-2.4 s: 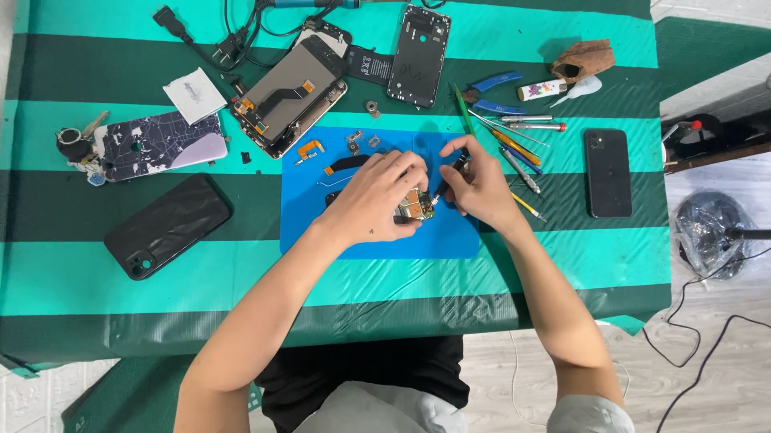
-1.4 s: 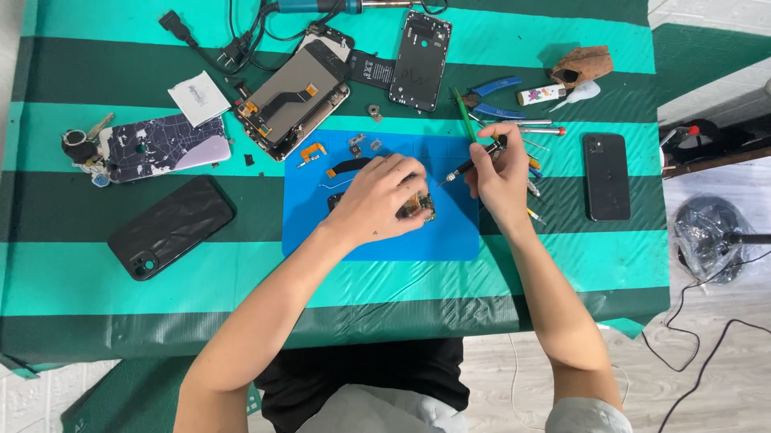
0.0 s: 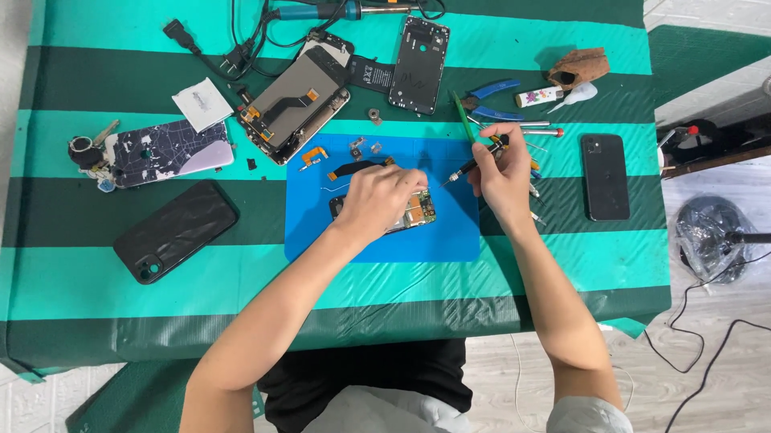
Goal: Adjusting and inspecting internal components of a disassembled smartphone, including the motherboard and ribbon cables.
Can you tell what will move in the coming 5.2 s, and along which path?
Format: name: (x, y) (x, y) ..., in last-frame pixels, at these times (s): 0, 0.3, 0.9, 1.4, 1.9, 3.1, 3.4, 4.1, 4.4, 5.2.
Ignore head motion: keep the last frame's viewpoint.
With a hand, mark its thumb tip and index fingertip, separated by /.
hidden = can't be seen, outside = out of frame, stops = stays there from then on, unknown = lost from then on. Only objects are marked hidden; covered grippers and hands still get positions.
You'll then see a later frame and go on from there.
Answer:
black-handled precision knife: (477, 160) (478, 160) (476, 162) (474, 164) (468, 173) (472, 166) (473, 165) (475, 164) (469, 173) (476, 170)
left hand: (424, 180)/(417, 188) (414, 170)/(414, 177) (375, 150)/(376, 149) (367, 162)/(370, 162) (436, 228)/(429, 200) (425, 201)/(423, 190) (424, 198)/(426, 195) (396, 164)/(398, 163) (406, 169)/(406, 172) (430, 222)/(435, 209)
right hand: (478, 145)/(479, 132) (479, 146)/(479, 133) (476, 147)/(478, 134) (472, 150)/(472, 138) (462, 159)/(462, 151) (471, 153)/(471, 145) (473, 150)/(473, 144) (476, 151)/(477, 144) (466, 158)/(465, 151) (473, 158)/(471, 150)

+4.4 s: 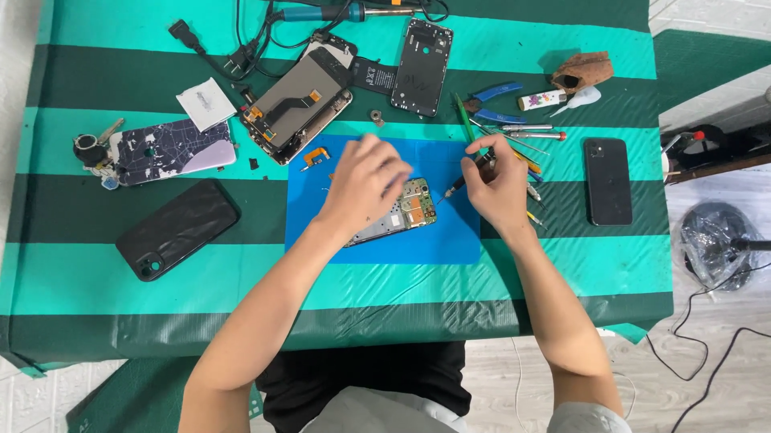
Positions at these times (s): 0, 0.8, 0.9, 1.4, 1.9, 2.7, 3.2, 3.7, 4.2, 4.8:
left hand: (407, 171)/(407, 174) (431, 224)/(436, 212) (431, 224)/(436, 210) (432, 223)/(436, 212) (424, 213)/(434, 212) (438, 208)/(431, 212) (404, 161)/(411, 161) (408, 170)/(414, 172) (429, 214)/(432, 213) (431, 220)/(431, 217)

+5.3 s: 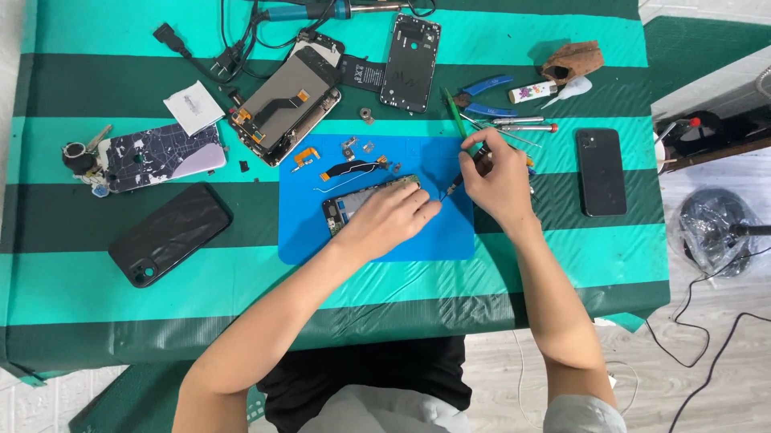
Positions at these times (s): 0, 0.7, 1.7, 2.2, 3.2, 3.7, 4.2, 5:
opened smartphone chassis with exposed motherboard: (376, 212) (376, 212) (376, 212) (376, 212) (378, 211) (383, 203) (387, 190) (384, 185)
black-handled precision knife: (466, 171) (466, 171) (469, 170) (468, 171) (467, 172) (473, 167) (450, 185) (450, 195)
left hand: (430, 206)/(428, 208) (430, 207)/(435, 207) (390, 164)/(396, 163) (376, 173)/(379, 169) (422, 224)/(416, 179) (423, 218)/(433, 171) (425, 196)/(428, 159) (419, 190)/(403, 143)
right hand: (465, 158)/(464, 151) (465, 158)/(462, 150) (465, 158)/(464, 152) (466, 158)/(463, 151) (463, 158)/(462, 150) (464, 156)/(467, 135) (449, 183)/(437, 153) (431, 198)/(416, 183)

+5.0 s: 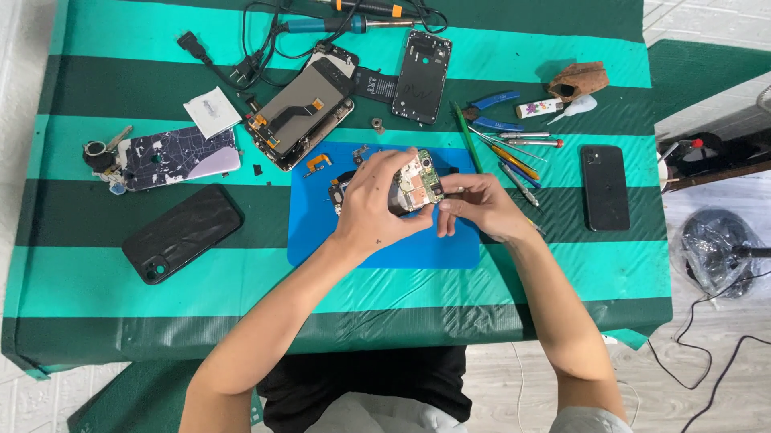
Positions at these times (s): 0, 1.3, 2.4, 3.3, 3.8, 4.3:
opened smartphone chassis with exposed motherboard: (395, 192) (395, 195) (388, 216) (389, 222) (398, 218) (398, 218)
black-handled precision knife: (458, 204) (455, 203) (455, 207) (452, 185) (447, 178) (446, 178)
left hand: (429, 199)/(415, 153) (429, 201)/(408, 141) (422, 217)/(422, 146) (416, 246)/(422, 189) (422, 244)/(422, 196) (423, 244)/(422, 195)
right hand: (439, 207)/(424, 192) (440, 200)/(429, 180) (439, 215)/(421, 192) (440, 190)/(444, 158) (437, 190)/(457, 149) (433, 191)/(451, 154)

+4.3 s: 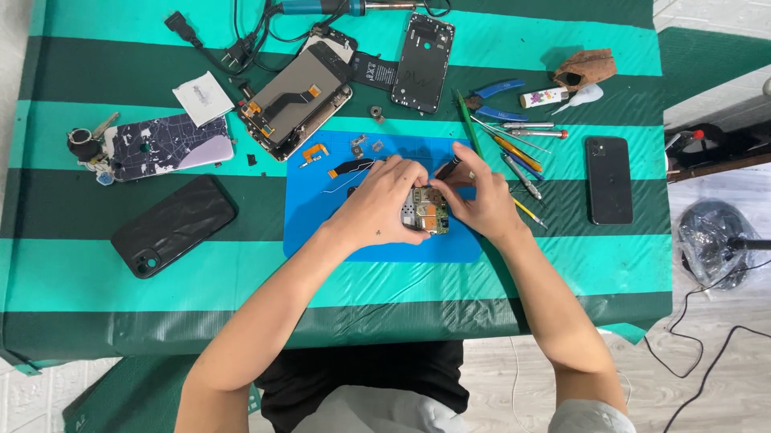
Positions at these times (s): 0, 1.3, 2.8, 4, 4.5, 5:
right hand: (433, 182)/(453, 145) (437, 179)/(442, 151) (439, 175)/(444, 150) (433, 167)/(415, 160) (441, 169)/(422, 147) (437, 169)/(405, 147)

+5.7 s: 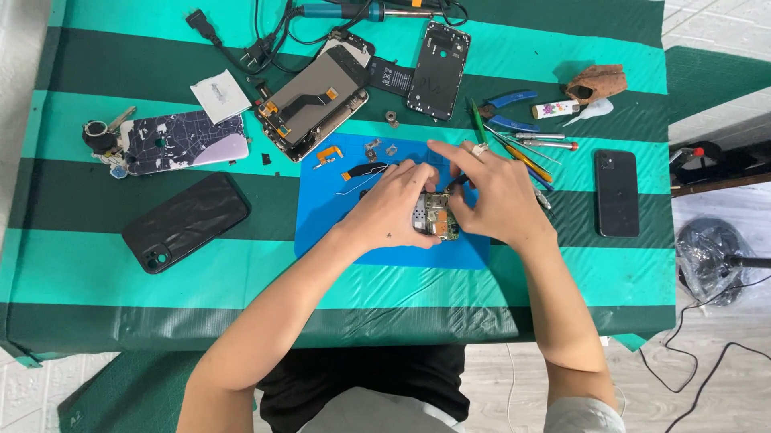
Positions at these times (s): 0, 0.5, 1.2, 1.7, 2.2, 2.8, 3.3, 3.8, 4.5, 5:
left hand: (436, 241)/(435, 184) (435, 240)/(437, 185) (443, 240)/(444, 175) (443, 242)/(445, 168) (442, 240)/(437, 173) (442, 239)/(438, 174) (443, 240)/(439, 178) (444, 239)/(447, 173) (442, 240)/(426, 181) (440, 243)/(427, 200)
right hand: (457, 191)/(426, 145) (457, 182)/(438, 148) (455, 181)/(434, 151) (446, 183)/(431, 144) (449, 181)/(422, 154) (451, 185)/(417, 151) (451, 193)/(419, 153) (451, 176)/(437, 147) (454, 189)/(434, 153) (456, 171)/(442, 144)

